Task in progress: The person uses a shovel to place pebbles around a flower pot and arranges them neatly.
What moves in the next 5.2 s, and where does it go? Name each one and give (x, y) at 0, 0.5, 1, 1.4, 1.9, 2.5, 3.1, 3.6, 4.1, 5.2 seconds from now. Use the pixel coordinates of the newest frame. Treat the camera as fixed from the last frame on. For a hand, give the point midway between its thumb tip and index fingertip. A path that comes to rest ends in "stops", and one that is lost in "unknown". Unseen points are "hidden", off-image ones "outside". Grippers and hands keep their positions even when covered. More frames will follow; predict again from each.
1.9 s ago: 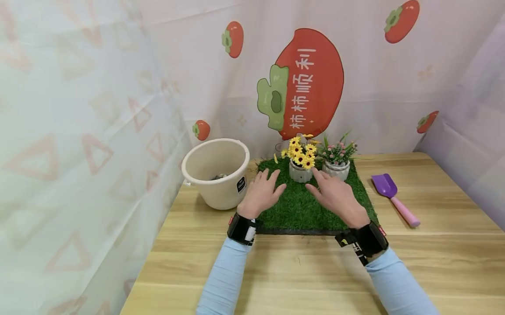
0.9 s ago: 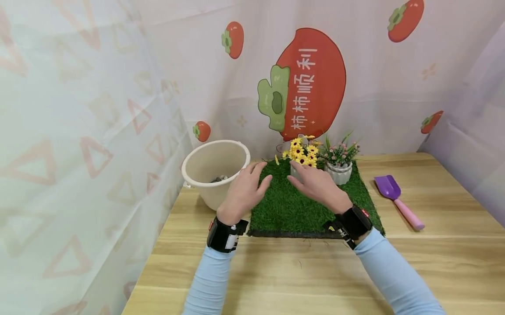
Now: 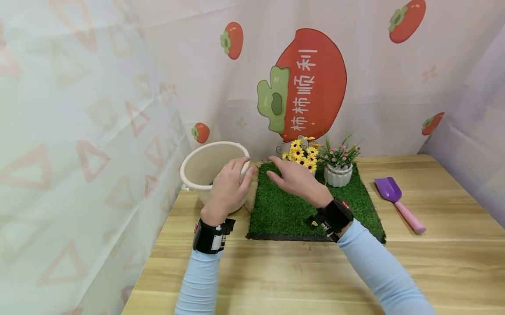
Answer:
left hand: (248, 164) (231, 162) (209, 156) (198, 154) (188, 156) (179, 158) (175, 158) (173, 159) (175, 160) (179, 163)
right hand: (265, 167) (259, 161) (254, 157) (251, 157) (251, 157) (246, 157) (242, 156) (240, 158) stops

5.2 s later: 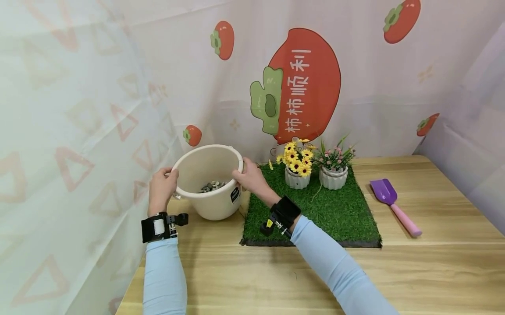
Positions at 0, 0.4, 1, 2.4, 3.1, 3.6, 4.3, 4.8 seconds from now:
cream plastic bucket of pebbles: (210, 182) (209, 182) (211, 182) (213, 183) (218, 182) (219, 183) (224, 186) (230, 190)
left hand: (169, 168) (169, 170) (169, 171) (172, 173) (176, 170) (176, 171) (180, 173) (184, 176)
right hand: (233, 166) (234, 166) (237, 168) (242, 172) (247, 173) (249, 173) (256, 170) (260, 172)

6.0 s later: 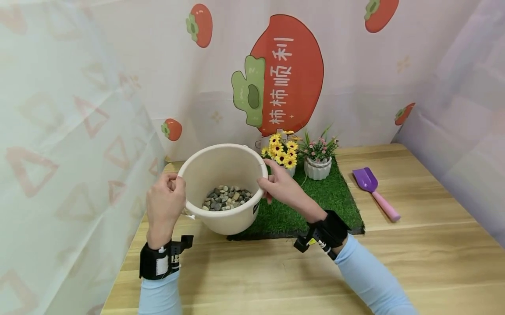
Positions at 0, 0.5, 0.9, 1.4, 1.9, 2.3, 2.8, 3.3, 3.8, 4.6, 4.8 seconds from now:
cream plastic bucket of pebbles: (223, 188) (229, 195) (231, 199) stops
left hand: (174, 177) (182, 183) stops
right hand: (255, 169) (259, 173) (261, 176) (259, 177) (267, 180) (285, 177) (293, 177) (310, 174) (317, 175) (325, 175) (328, 175)

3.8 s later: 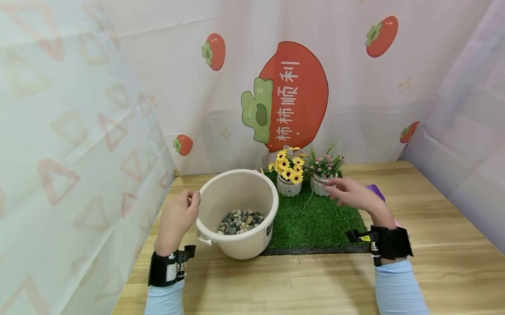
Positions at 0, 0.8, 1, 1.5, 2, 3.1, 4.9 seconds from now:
purple shovel with pink handle: (380, 199) (380, 199) (380, 199) (380, 199) (380, 199) (380, 199) (371, 207)
right hand: (323, 189) (331, 189) (334, 189) (343, 190) (353, 192) (372, 202) (377, 215)

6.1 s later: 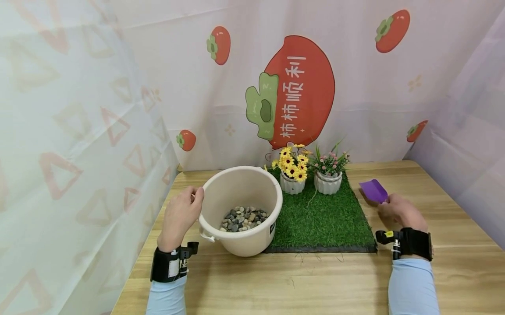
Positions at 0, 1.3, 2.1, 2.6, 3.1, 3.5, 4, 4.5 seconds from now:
purple shovel with pink handle: hidden (383, 192) (379, 186) (373, 184) (370, 184) (366, 184) (359, 185) (332, 187)

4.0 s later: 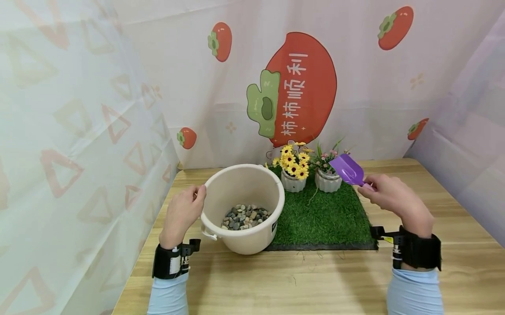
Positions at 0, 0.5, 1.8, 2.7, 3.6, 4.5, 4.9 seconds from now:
purple shovel with pink handle: (361, 183) (334, 185) (307, 174) (287, 175) (259, 190) (256, 197) (256, 201)
right hand: (358, 192) (336, 194) (316, 181) (295, 177) (263, 184) (252, 190) (252, 194)

